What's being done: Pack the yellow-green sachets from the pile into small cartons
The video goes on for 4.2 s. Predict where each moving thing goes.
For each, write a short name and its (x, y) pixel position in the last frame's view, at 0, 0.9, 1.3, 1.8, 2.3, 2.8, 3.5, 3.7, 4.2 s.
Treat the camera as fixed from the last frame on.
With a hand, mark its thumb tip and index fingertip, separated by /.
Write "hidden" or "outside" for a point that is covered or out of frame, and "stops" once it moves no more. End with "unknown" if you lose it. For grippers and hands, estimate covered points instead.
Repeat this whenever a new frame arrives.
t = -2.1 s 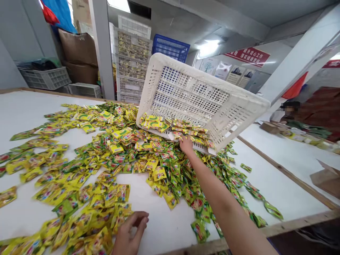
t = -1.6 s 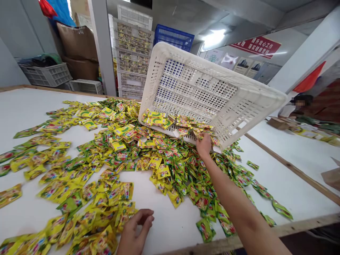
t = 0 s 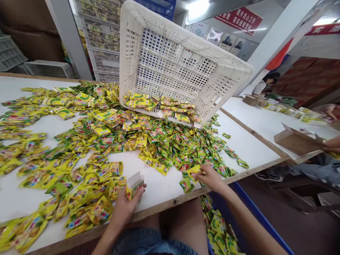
small yellow-green carton: (135, 187) (136, 192) (138, 193) (137, 195) (136, 193) (137, 192) (139, 196) stops
bunch of yellow-green sachets: (194, 171) (183, 182) (168, 175) (136, 177) (137, 182) hidden hidden hidden hidden
left hand: (144, 188)/(144, 183) (144, 187)/(146, 188) (148, 188)/(147, 193) (149, 189)/(145, 190) (146, 189)/(145, 192) (145, 188)/(144, 185) (138, 186)/(140, 187) (137, 186)/(137, 178) (139, 185)/(141, 182)
right hand: (192, 174)/(198, 177) (181, 182)/(182, 178) (168, 177)/(167, 174) (140, 176)/(136, 177) (141, 180)/(140, 186) (140, 186)/(139, 189) (144, 183)/(141, 186) (144, 182)/(143, 177) (143, 181)/(141, 182)

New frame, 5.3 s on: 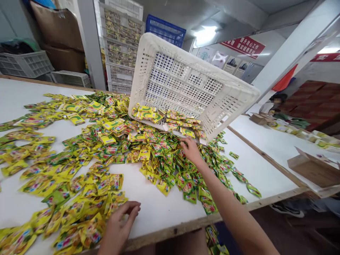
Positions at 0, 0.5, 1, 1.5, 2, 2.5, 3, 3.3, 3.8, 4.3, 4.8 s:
small yellow-green carton: hidden (173, 123) (125, 213) (121, 209) (122, 210) (124, 205) (122, 212) (123, 213) (124, 209) (136, 205) (144, 208)
bunch of yellow-green sachets: hidden hidden hidden hidden (141, 162) (157, 171) (163, 185) (156, 188) (152, 192) (156, 194) (168, 190)
left hand: (139, 209)/(141, 207) (136, 205)/(136, 197) (135, 214)/(126, 193) (129, 211)/(125, 193) (131, 209)/(129, 194) (133, 208)/(129, 193) (130, 205)/(128, 194) (131, 205)/(128, 194) (135, 207)/(133, 195) (145, 206)/(145, 195) (153, 206)/(153, 202)
right hand: (181, 143)/(179, 141) (170, 123)/(171, 124) (134, 207)/(126, 212) (151, 146)/(155, 141) (141, 165)/(138, 158) (155, 170)/(155, 170) (162, 185)/(165, 181) (155, 189)/(158, 181) (152, 191)/(150, 181) (153, 197)/(154, 190) (165, 188)/(164, 183)

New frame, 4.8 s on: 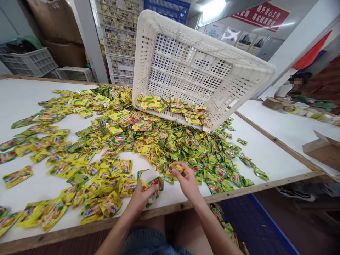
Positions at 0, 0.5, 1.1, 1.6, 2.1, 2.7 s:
small yellow-green carton: (152, 186) (155, 189) (156, 189) (155, 188) (152, 194) (150, 194)
bunch of yellow-green sachets: (174, 171) (158, 177) (157, 179) hidden hidden hidden
left hand: (160, 185)/(160, 181) (167, 188)/(163, 191) (167, 189)/(164, 190) (163, 191)/(163, 180) (152, 186)/(150, 183) (150, 186)/(153, 183)
right hand: (171, 170)/(170, 166) (165, 172)/(159, 174) (163, 181)/(158, 177) (159, 186)/(157, 189) (160, 184)/(156, 182) (155, 185)/(152, 183)

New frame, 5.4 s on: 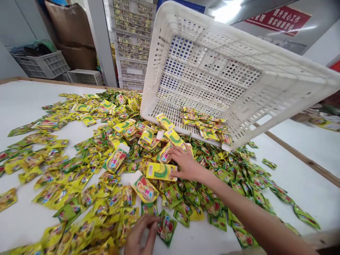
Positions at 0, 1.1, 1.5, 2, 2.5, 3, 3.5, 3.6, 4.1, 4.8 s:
small yellow-green carton: (161, 172) (159, 232) (172, 245) (176, 240) (175, 241) (174, 250) (178, 248) (178, 249) (176, 248) (170, 241)
bunch of yellow-green sachets: hidden (189, 213) (192, 231) (191, 230) (191, 227) (206, 223) (183, 229) (181, 229) (178, 238) hidden
left hand: (158, 223)/(161, 222) (171, 242)/(171, 227) outside/(182, 234) (185, 250)/(186, 232) (186, 253)/(186, 231) outside/(185, 247) outside outside outside/(186, 254) (178, 246)/(167, 221)
right hand: (170, 173)/(168, 164) (183, 222)/(188, 210) (188, 240)/(191, 220) (190, 238)/(193, 233) (190, 233)/(189, 225) (202, 227)/(200, 219) (188, 226)/(186, 225) (184, 226)/(182, 226) (185, 244)/(183, 239) (184, 243)/(184, 230)

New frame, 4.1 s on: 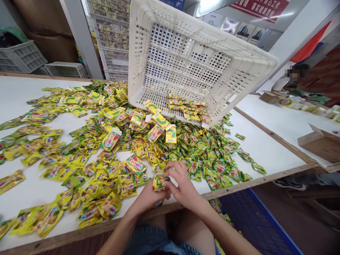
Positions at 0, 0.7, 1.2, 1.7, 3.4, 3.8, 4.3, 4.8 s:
small yellow-green carton: (160, 186) (156, 185) (156, 191) (155, 192) hidden hidden hidden hidden
small yellow-green carton: (136, 164) (136, 164) (136, 164) (136, 164) hidden (108, 181) (126, 196) (137, 190)
bunch of yellow-green sachets: hidden hidden hidden hidden (125, 189) (142, 180) (145, 176) (156, 173)
left hand: (169, 193)/(168, 191) (162, 186)/(154, 175) (155, 183)/(157, 179) (155, 182)/(156, 180) unknown
right hand: (166, 181)/(164, 178) (166, 183)/(166, 177) (163, 180)/(160, 177) (160, 180)/(158, 179) (123, 198)/(124, 192) (141, 181)/(141, 173) (144, 183)/(144, 176) (153, 173)/(154, 167)

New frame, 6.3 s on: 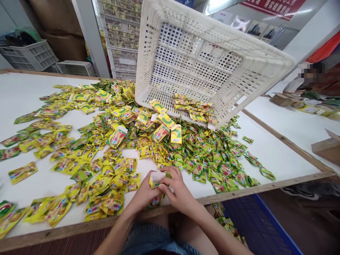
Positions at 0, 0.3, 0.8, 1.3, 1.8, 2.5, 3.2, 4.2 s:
small yellow-green carton: (156, 188) (154, 190) (153, 190) (152, 192) (206, 200) hidden hidden hidden
small yellow-green carton: (176, 135) (176, 135) (176, 135) (176, 135) (176, 135) (180, 141) (119, 197) (145, 193)
bunch of yellow-green sachets: hidden hidden hidden hidden hidden hidden (134, 179) (172, 186)
left hand: (165, 186)/(162, 176) (154, 184)/(149, 175) (151, 182)/(153, 176) (151, 181)/(152, 180) (144, 184)/(145, 178) (142, 180)/(142, 173) (119, 180)/(113, 177) (154, 186)/(155, 181)
right hand: (162, 185)/(160, 185) (163, 185)/(163, 178) (161, 180)/(158, 175) (157, 179)/(155, 179) (200, 186)/(197, 187) (178, 149)/(183, 142) (132, 187)/(136, 175) (177, 188)/(172, 181)

